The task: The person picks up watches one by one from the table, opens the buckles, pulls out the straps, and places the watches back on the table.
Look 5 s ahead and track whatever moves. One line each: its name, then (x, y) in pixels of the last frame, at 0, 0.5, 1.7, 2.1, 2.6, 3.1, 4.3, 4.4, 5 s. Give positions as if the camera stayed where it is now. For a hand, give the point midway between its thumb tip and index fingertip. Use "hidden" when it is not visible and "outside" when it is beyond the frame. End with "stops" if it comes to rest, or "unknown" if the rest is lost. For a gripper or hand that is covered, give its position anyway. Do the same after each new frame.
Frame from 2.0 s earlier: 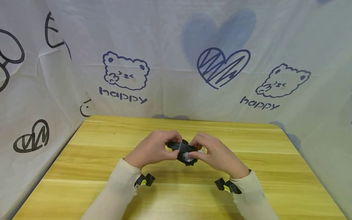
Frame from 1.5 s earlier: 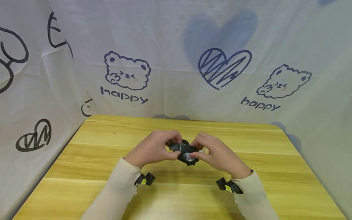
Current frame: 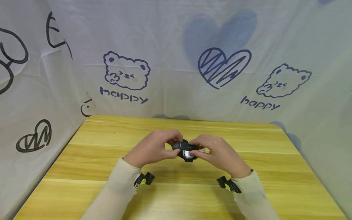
black digital wristwatch: (188, 153) (187, 155) (194, 149) (193, 150) (186, 150) (162, 151) (150, 156) stops
left hand: (180, 146) (178, 146) (178, 145) (180, 138) (174, 128) (155, 125) (145, 123) (151, 121) (170, 135)
right hand: (188, 149) (188, 149) (199, 133) (197, 133) (195, 130) (175, 134) (172, 134) (180, 134) (191, 139)

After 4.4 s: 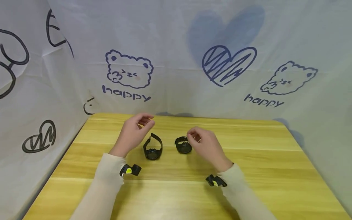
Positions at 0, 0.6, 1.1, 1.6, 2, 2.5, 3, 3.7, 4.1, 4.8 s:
black digital wristwatch: (184, 147) (184, 147) (184, 147) (184, 145) (188, 136) (190, 136) (191, 137) (186, 148) (190, 151) (192, 148)
left hand: (155, 120) (174, 134) (177, 140) (175, 136) (174, 124) (176, 124) (175, 123) (181, 133) (189, 147) (190, 146)
right hand: (184, 134) (195, 138) (187, 141) (186, 142) (191, 136) (192, 137) (193, 139) (189, 145) (191, 144) (193, 146)

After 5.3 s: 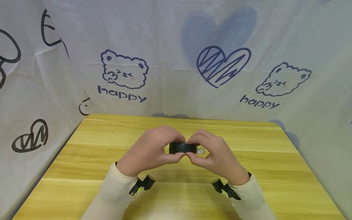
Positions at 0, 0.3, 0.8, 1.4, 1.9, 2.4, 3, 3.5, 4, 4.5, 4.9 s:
black digital wristwatch: (183, 149) (183, 150) (184, 153) (184, 151) (185, 152) (185, 154) (184, 154) (183, 160) (181, 152) (185, 148) (185, 145)
left hand: (183, 147) (181, 146) (183, 146) (181, 146) (183, 147) (183, 148) (182, 149) (181, 151) (178, 146) (181, 143) (180, 140)
right hand: (185, 147) (187, 147) (186, 147) (186, 147) (186, 147) (186, 148) (187, 148) (186, 148) (189, 145) (194, 141) (194, 139)

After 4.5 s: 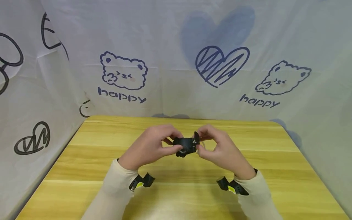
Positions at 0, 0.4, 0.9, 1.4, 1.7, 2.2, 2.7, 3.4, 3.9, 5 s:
black digital wristwatch: (184, 149) (184, 145) (183, 148) (181, 156) (180, 155) (178, 157) (179, 157) (178, 162) stops
left hand: (180, 143) (179, 140) (177, 139) (180, 149) (180, 147) (179, 144) (178, 146) (179, 150) (177, 149) (178, 146)
right hand: (193, 141) (193, 139) (189, 139) (185, 146) (188, 142) (184, 144) (182, 146) (181, 148) (181, 148) (184, 145)

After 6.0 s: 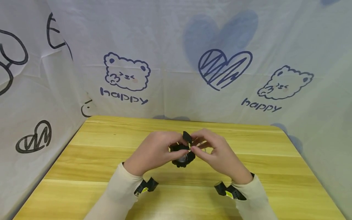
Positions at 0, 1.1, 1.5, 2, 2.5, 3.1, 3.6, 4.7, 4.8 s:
black digital wristwatch: (182, 158) (185, 156) (185, 155) (185, 159) (191, 154) (189, 158) (190, 157) (187, 159) (187, 159)
left hand: (186, 147) (189, 140) (187, 141) (187, 141) (189, 143) (185, 145) stops

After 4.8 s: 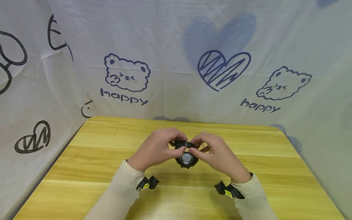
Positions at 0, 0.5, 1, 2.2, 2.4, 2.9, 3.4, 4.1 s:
left hand: (184, 143) (182, 143) (185, 144) (185, 143) (185, 143) (184, 144) (182, 138) (181, 136)

